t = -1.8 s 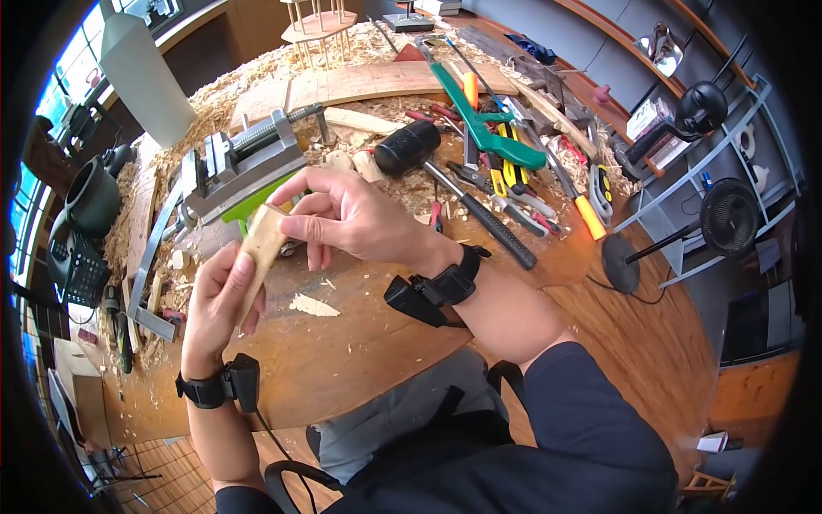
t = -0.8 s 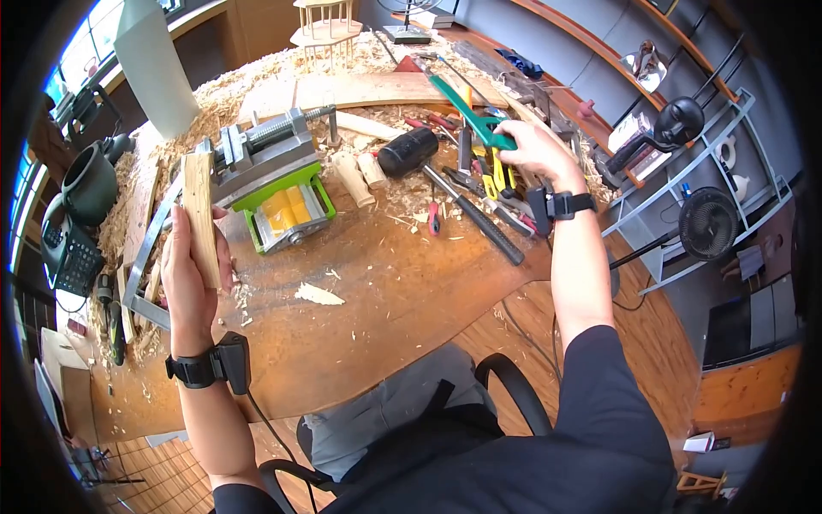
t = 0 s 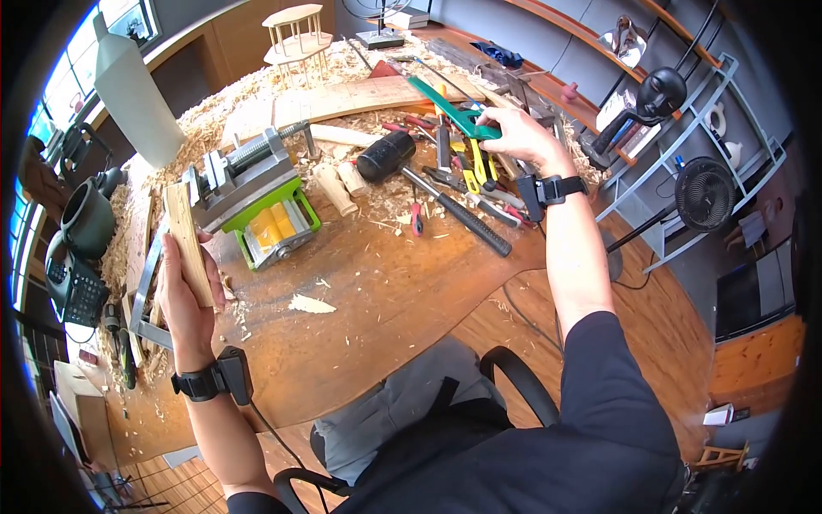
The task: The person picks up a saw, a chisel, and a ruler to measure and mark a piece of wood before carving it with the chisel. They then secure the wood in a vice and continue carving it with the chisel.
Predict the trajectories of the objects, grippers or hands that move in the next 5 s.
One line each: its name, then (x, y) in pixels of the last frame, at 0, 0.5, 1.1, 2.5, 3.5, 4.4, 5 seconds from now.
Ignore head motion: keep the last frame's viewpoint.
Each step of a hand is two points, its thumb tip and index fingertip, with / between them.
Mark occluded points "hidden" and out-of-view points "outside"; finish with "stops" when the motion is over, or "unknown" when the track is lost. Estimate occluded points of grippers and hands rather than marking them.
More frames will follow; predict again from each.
flat wooden strip: (187, 244) (186, 245) (185, 244) (179, 242) (287, 289) (329, 314) (329, 341)
green hacksaw: (455, 111) (450, 120) (447, 129) stops
left hand: (162, 236)/(204, 234) (161, 236)/(203, 235) (158, 236)/(201, 234) (151, 242)/(195, 220) (289, 275)/(275, 215) (290, 336)/(277, 308) (312, 379)/(284, 361)
right hand: (486, 146)/(482, 126) (478, 154)/(475, 134) (492, 133)/(500, 125) (413, 266)/(417, 265) (410, 266)/(415, 268) (380, 301)/(370, 293) (382, 302)/(373, 293)

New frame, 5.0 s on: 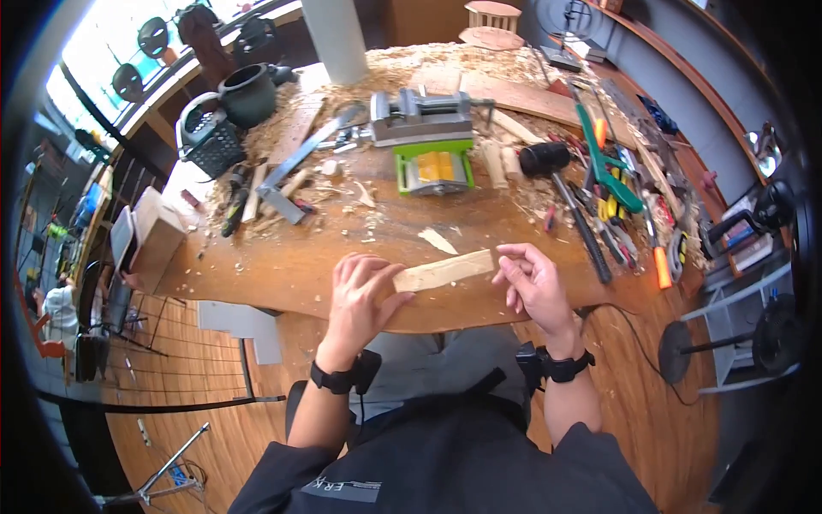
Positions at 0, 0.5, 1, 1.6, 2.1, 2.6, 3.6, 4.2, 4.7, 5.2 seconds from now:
flat wooden strip: (443, 271) (458, 258) (457, 258) (457, 257) (456, 255) (453, 255) (383, 281) (413, 252) (417, 268) (424, 242)
orange-handled wide chisel: (600, 143) (600, 143) (600, 143) (600, 143) (600, 147) (647, 120) (580, 240) (626, 231) (619, 268) (554, 276)
left hand: (410, 295)/(397, 268) (424, 285)/(413, 259) (420, 285)/(414, 254) (422, 284)/(415, 255) (420, 281)/(414, 253) (418, 278)/(412, 253) (348, 300)/(340, 277) (382, 266)/(375, 243) (381, 275)/(379, 248) (384, 251)/(390, 218)
right hand: (501, 261)/(495, 254) (610, 267)/(605, 270) (695, 260)/(688, 262) (618, 129)/(622, 138) (595, 129)/(600, 135) (664, 101)/(660, 106) (636, 214)/(623, 214) (683, 231)/(674, 225) (679, 263)/(669, 257) (619, 276)/(602, 261)

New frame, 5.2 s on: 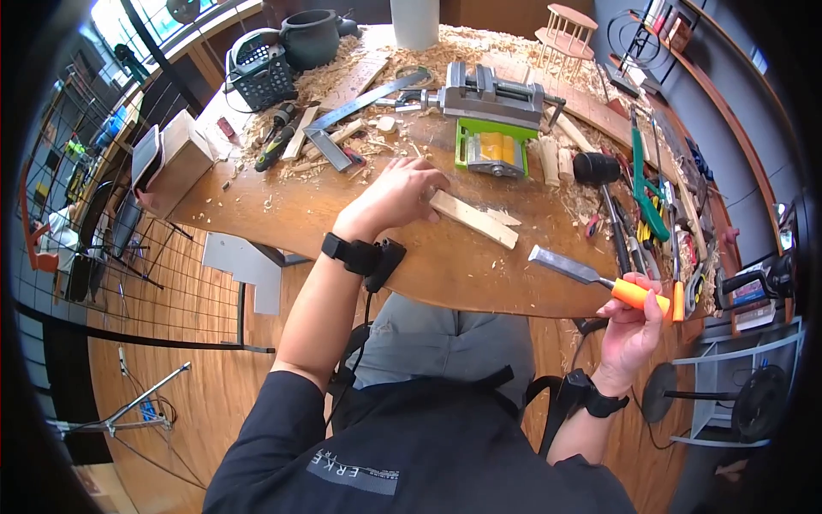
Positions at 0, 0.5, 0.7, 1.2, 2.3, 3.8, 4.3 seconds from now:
orange-handled wide chisel: (598, 279) (571, 270) stops
right hand: (655, 294)/(641, 276) (619, 291)/(608, 274) (614, 288)/(603, 272) (614, 280)/(609, 271) (597, 287)/(591, 274) stops

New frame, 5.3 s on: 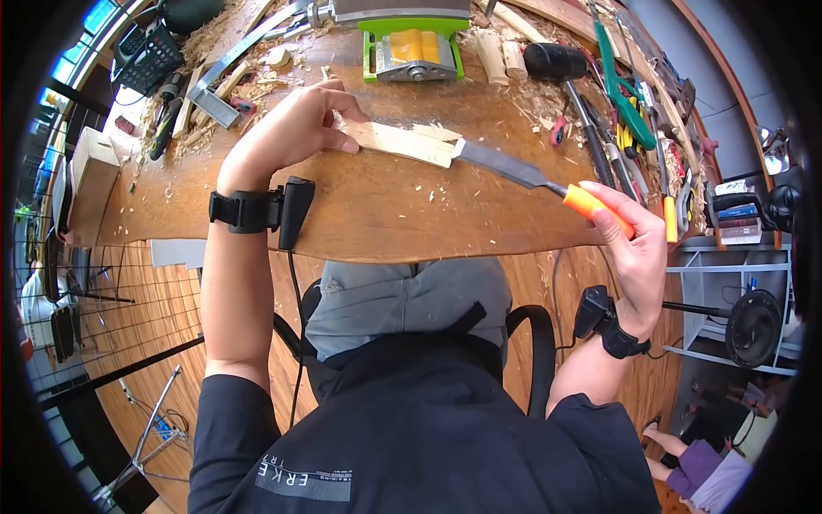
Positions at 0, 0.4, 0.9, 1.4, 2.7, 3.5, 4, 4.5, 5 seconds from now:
flat wooden strip: (397, 141) (397, 141) (398, 142) (394, 141) (381, 140) (305, 131) (302, 212) (355, 208) (350, 199)
orange-handled wide chisel: (547, 184) (532, 187) (533, 185) (533, 183) (598, 134) (558, 132) (552, 132) (542, 132) (535, 133)
left hand: (352, 149)/(362, 117) (350, 150)/(359, 123) (352, 150)/(360, 119) (351, 149)/(361, 119) (338, 150)/(342, 114) (252, 154)/(255, 143) (241, 153)/(296, 141) (346, 147)/(374, 167) (342, 142)/(369, 138)
right hand: (596, 207)/(589, 186) (576, 205)/(566, 186) (573, 199)/(563, 181) (572, 199)/(563, 181) (635, 165)/(611, 141) (596, 170)/(572, 147) (590, 171)/(570, 149) (584, 174)/(569, 150) (578, 171)/(573, 153)

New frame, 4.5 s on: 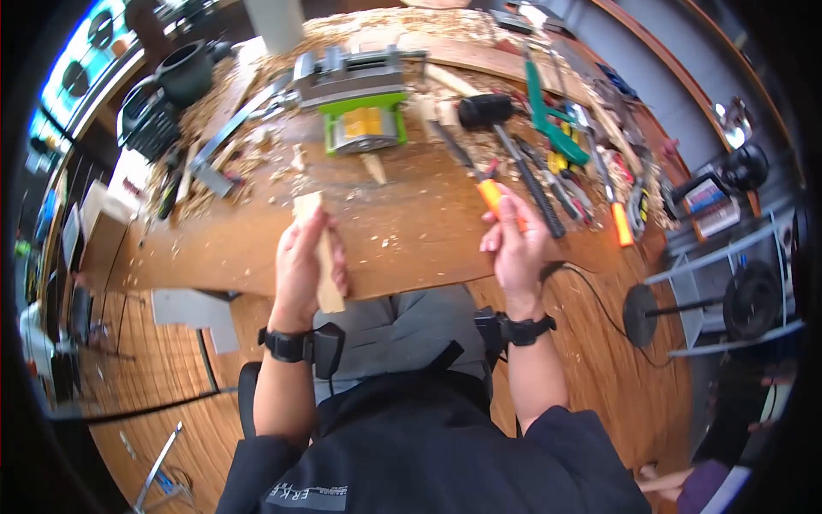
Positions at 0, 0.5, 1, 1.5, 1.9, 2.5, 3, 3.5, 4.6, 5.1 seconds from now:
orange-handled wide chisel: (477, 175) (472, 177) (481, 199) (484, 186) stops
left hand: (311, 208)/(334, 222) (309, 205)/(330, 201) (298, 201)/(324, 217) (297, 205)/(322, 218) (303, 208)/(322, 210) (304, 207)/(323, 209) (306, 207)/(325, 209) (308, 205)/(327, 211) (302, 207)/(325, 218) (283, 209)/(342, 228)
right hand: (506, 201)/(496, 184) (501, 200)/(499, 186) (501, 222)/(518, 210) (516, 208)/(535, 211) (636, 237)/(642, 235) (636, 222)/(641, 223) (619, 235)/(632, 226) (618, 238)/(631, 230) (635, 228)/(645, 229) (415, 225)/(422, 185)

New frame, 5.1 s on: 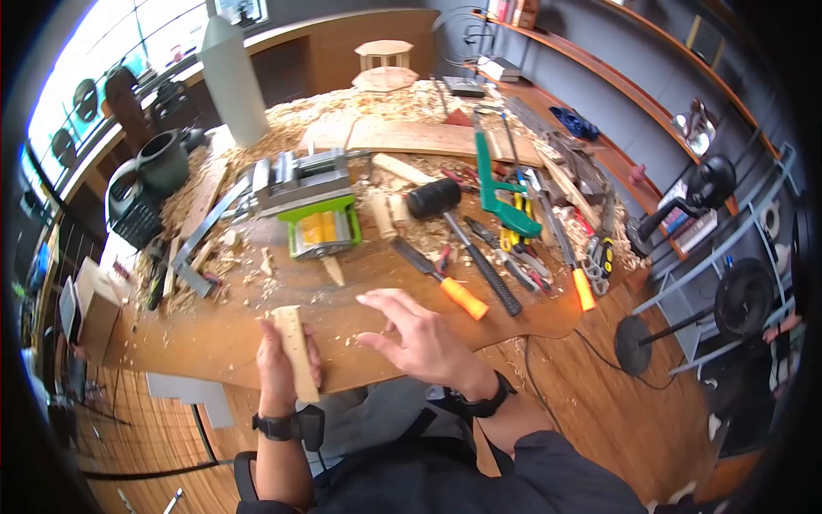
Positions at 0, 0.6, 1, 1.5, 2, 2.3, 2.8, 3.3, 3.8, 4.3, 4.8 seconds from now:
flat wooden strip: (297, 353) (307, 308) (291, 249) (282, 244) (294, 240) stops
left hand: (253, 319)/(307, 331) (286, 329)/(312, 326) (253, 257)/(260, 246) (258, 243)/(262, 236) (267, 245)/(265, 237) (270, 239)/(277, 235) (271, 243)/(275, 236) (265, 239)/(269, 233) (268, 242)/(272, 238) stops
right hand: (363, 334)/(368, 295) (316, 256)/(317, 256) (321, 227)/(328, 231) (314, 229)/(323, 238) (330, 215)/(333, 219) (327, 217)/(328, 220) (328, 221)/(327, 220) (325, 225)/(324, 223) (324, 221)/(325, 225) (322, 224)/(326, 228) (322, 228)/(326, 229)

